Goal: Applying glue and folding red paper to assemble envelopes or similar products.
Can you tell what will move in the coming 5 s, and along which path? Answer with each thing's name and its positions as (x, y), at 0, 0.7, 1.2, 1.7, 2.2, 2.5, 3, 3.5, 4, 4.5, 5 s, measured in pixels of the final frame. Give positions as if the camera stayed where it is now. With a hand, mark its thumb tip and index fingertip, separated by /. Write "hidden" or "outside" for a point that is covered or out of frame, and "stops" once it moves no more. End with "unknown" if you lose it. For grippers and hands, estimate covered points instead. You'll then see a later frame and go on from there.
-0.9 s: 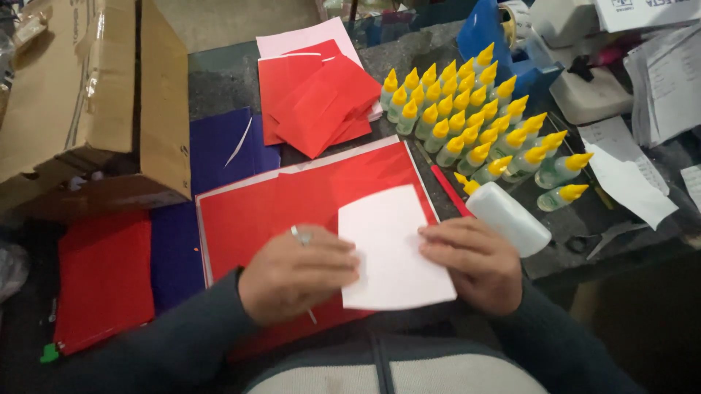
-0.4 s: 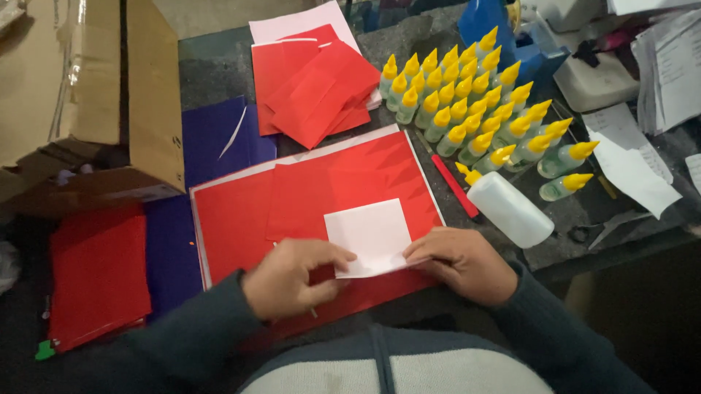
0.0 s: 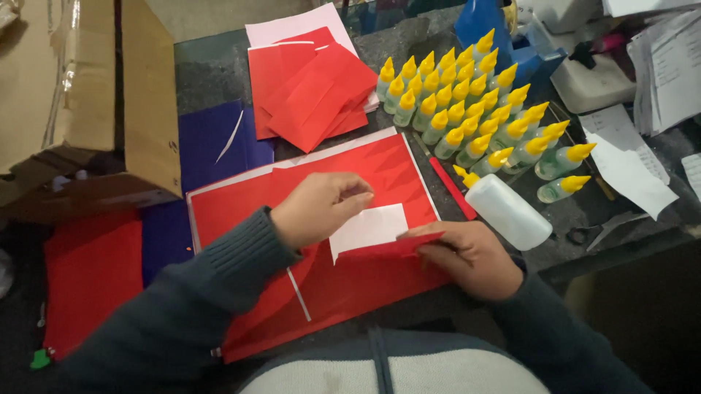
small red paper sheet with white back: (375, 236) (370, 202) (379, 199) (381, 202) (381, 201) (378, 193) (373, 183) (388, 200) (368, 225) (369, 218) (373, 205)
left hand: (367, 197)/(365, 196) (360, 190)/(369, 189) (363, 188)/(378, 186) (368, 194)/(371, 196) (366, 193)/(368, 195) (354, 185)/(357, 186) (344, 179)/(348, 170) (338, 174)/(343, 176) (339, 189)/(336, 194) (349, 187)/(337, 162) (364, 242)/(345, 238)
right hand: (421, 254)/(406, 242) (407, 214)/(413, 208) (409, 192)/(417, 196) (408, 195)/(417, 199) (410, 198)/(418, 195) (415, 187)/(429, 161) (428, 178)/(439, 167) (431, 197)/(442, 151) (431, 256)/(407, 244) (410, 263)/(406, 255) (410, 241)/(420, 239)

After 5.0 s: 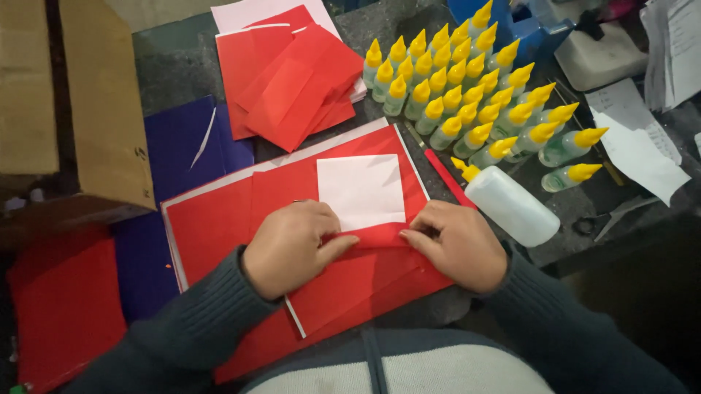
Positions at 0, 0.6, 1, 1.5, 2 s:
left hand: (353, 245)/(333, 241) (348, 228)/(329, 224) (353, 229)/(339, 217) (351, 218)/(337, 218) (350, 216)/(338, 217)
right hand: (403, 239)/(414, 235) (401, 220)/(415, 222) stops

